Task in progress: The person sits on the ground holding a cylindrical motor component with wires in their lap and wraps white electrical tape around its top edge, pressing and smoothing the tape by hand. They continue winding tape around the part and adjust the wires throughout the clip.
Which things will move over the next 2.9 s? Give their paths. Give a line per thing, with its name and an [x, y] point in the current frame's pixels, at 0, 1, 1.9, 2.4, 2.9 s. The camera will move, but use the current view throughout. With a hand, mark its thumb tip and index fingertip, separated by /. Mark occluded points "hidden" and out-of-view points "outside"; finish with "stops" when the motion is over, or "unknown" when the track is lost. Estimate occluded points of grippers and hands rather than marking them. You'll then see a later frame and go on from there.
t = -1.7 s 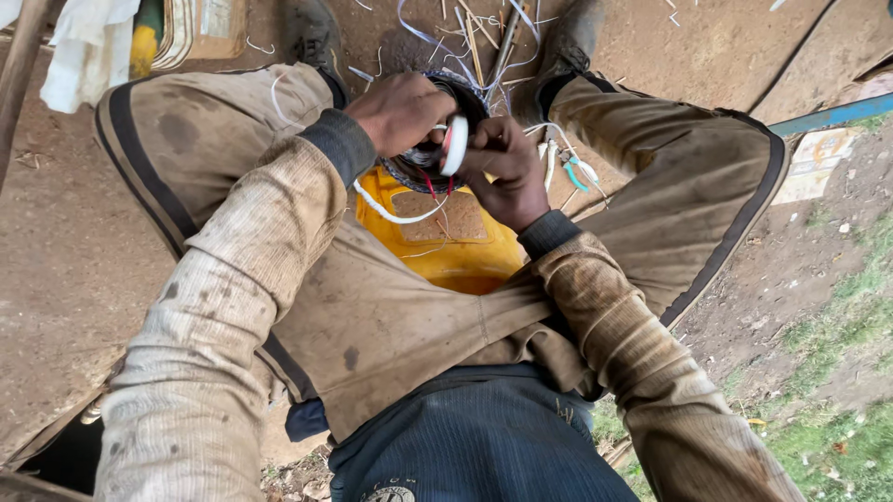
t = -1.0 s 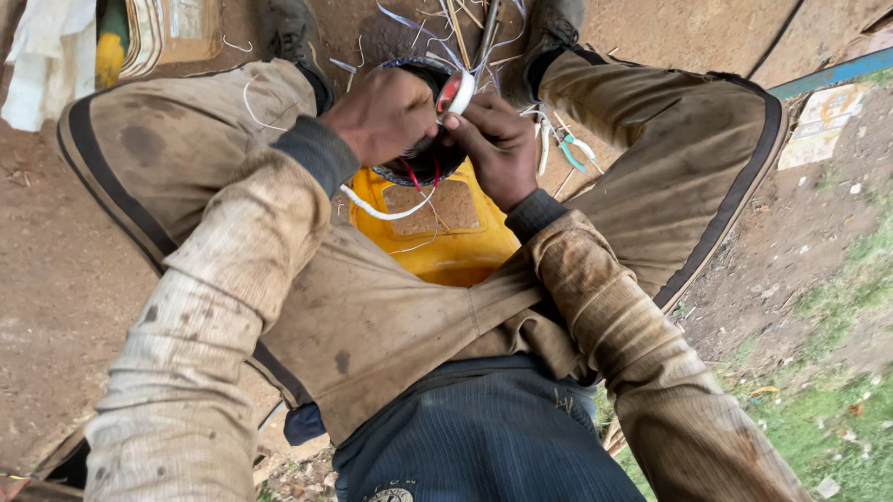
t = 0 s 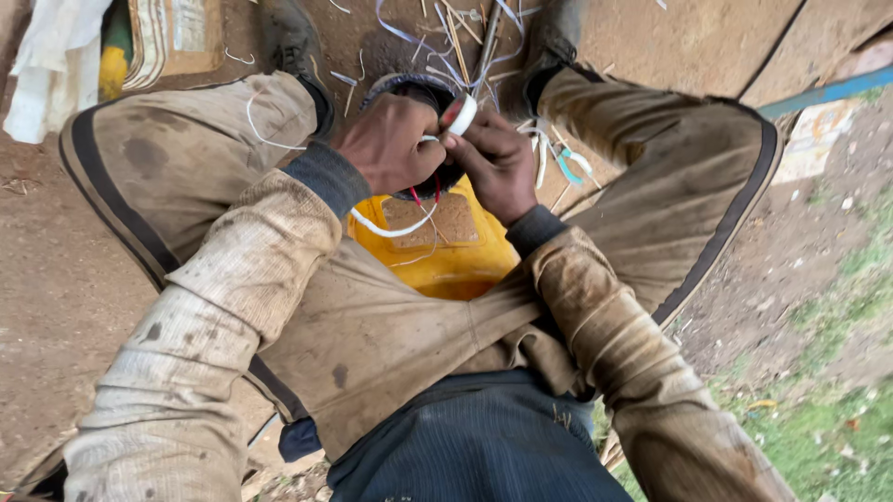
white tape roll: [460, 116] [425, 164] [413, 148] hidden hidden
left hand: [436, 145]/[423, 145] [419, 156]/[433, 144] [404, 170]/[389, 153] [434, 150]/[416, 145] [436, 125]/[434, 141]
right hand: [448, 141]/[444, 131] [435, 160]/[456, 149] [435, 159]/[433, 133] [425, 143]/[415, 138] [419, 141]/[416, 138]

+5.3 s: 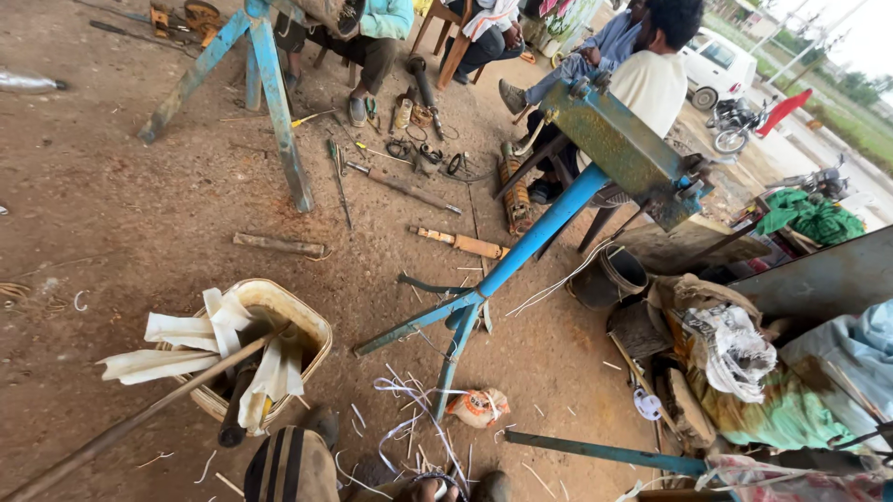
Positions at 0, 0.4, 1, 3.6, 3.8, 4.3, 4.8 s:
white tape roll: [440, 488] [440, 490] outside [639, 262] stops
left hand: [461, 479]/[445, 466] [461, 489]/[445, 472] outside outside [537, 476]/[548, 461] outside outside

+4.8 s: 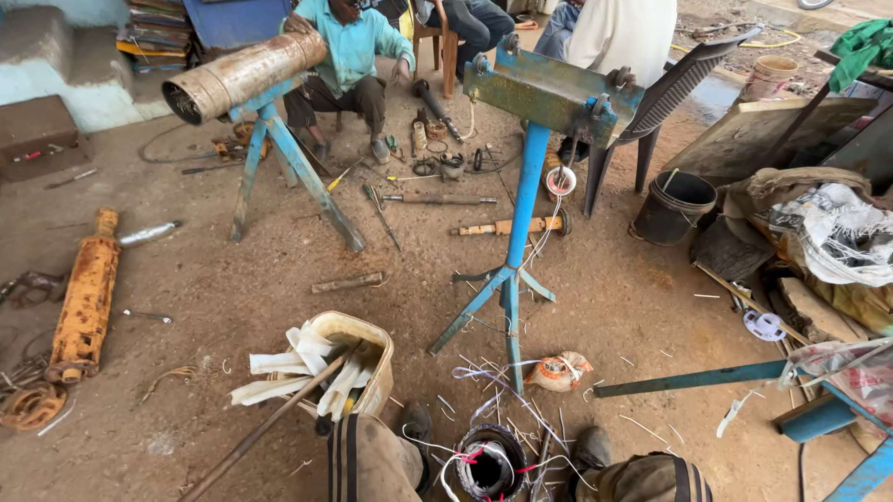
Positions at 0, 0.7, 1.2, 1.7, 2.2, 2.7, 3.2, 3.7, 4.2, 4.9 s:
small yellow tape roll: hidden outside outside [498, 498] hidden hidden hidden hidden hidden hidden
left hand: [508, 485]/[524, 468] outside outside [501, 497]/outside outside [480, 501]/outside [483, 500]/outside [505, 462]/[499, 473] [506, 468]/[500, 472] [515, 473]/[500, 478]

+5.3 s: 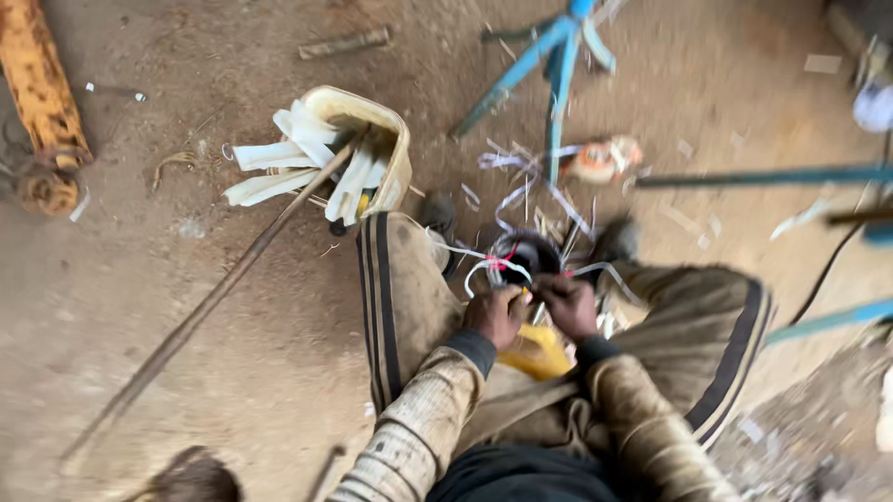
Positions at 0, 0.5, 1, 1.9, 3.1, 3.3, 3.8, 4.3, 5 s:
small yellow tape roll: [525, 293] [531, 272] [520, 284] [504, 304] [508, 281] [505, 277] [533, 243] hidden hidden
left hand: [529, 295]/[521, 299] [529, 274]/[526, 270] [517, 262]/[509, 270] [499, 312]/[502, 290] [525, 263]/[513, 262] [525, 257]/[511, 257] [528, 202]/[535, 217] [511, 284]/[510, 283] [513, 305]/[510, 297]
right hand: [539, 285]/[534, 278] [523, 298]/[519, 290] [529, 297]/[525, 284] [520, 309]/[513, 301] [525, 299]/[524, 289] [524, 302]/[528, 287] [526, 289]/[526, 280] [515, 294]/[512, 292] [523, 300]/[516, 295]

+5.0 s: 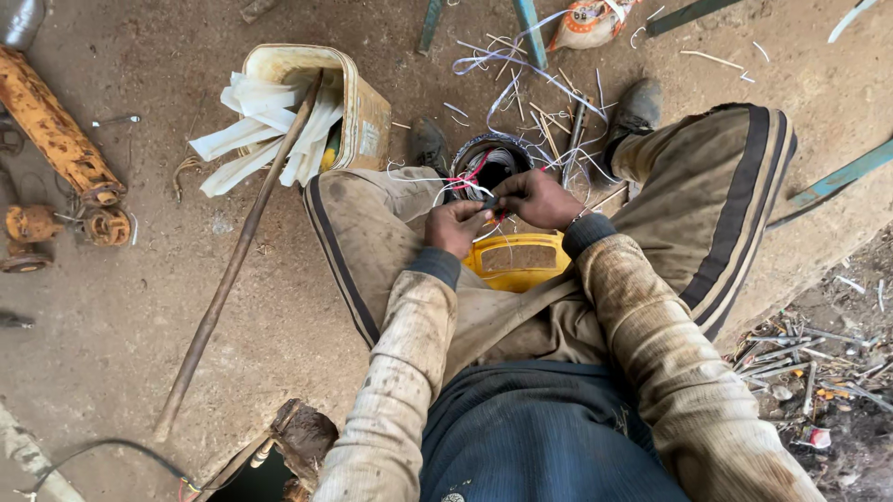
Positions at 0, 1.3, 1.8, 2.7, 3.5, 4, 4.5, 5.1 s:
small yellow tape roll: hidden [478, 188] [491, 164] [492, 194] [481, 220] [477, 224] [491, 174] [496, 150]
left hand: [493, 213]/[490, 204] [487, 165]/[487, 174] [392, 100]/[428, 99] [497, 216]/[482, 185] [478, 212]/[486, 202] [474, 224]/[476, 229] [484, 170]/[480, 168] [495, 151]/[484, 158]
right hand: [502, 205]/[494, 201] [493, 197]/[496, 186] [492, 205]/[492, 200] [499, 207]/[495, 205] [497, 198]/[491, 194] [497, 200]/[493, 195] [495, 200]/[496, 197] [498, 191]/[489, 174]

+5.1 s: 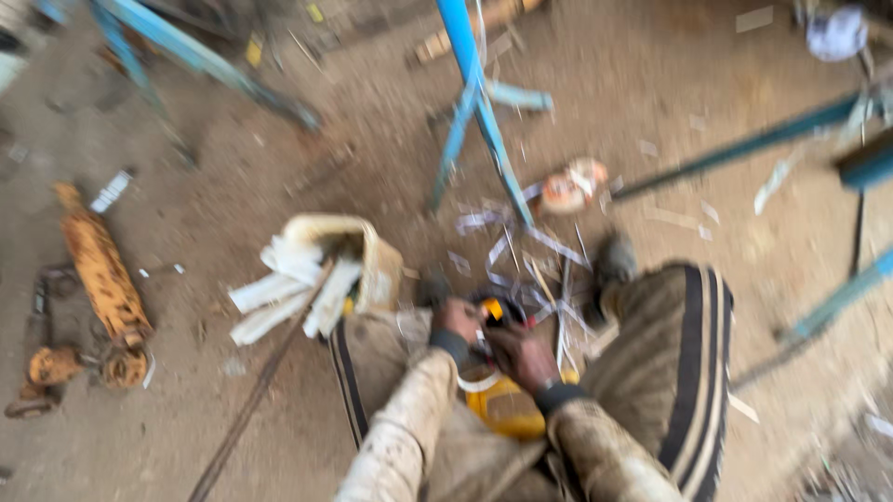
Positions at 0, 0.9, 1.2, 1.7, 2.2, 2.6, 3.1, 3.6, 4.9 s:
small yellow tape roll: [491, 308] [480, 347] [476, 360] hidden hidden hidden hidden [494, 318] hidden
left hand: [490, 309]/[480, 315] [470, 305]/[471, 294] [470, 368]/[456, 340] [486, 372]/[457, 339] [469, 363]/[470, 370] [477, 324]/[479, 322] [483, 316]/[476, 320] [493, 283]/[492, 288] [494, 349]/[483, 340]
right hand: [493, 347]/[485, 332] [486, 358]/[488, 357] [490, 358]/[485, 356] [493, 356]/[488, 355] [492, 352]/[491, 352] [492, 353]/[492, 351] [493, 351]/[484, 338] [493, 346]/[490, 341] [498, 350]/[484, 350]

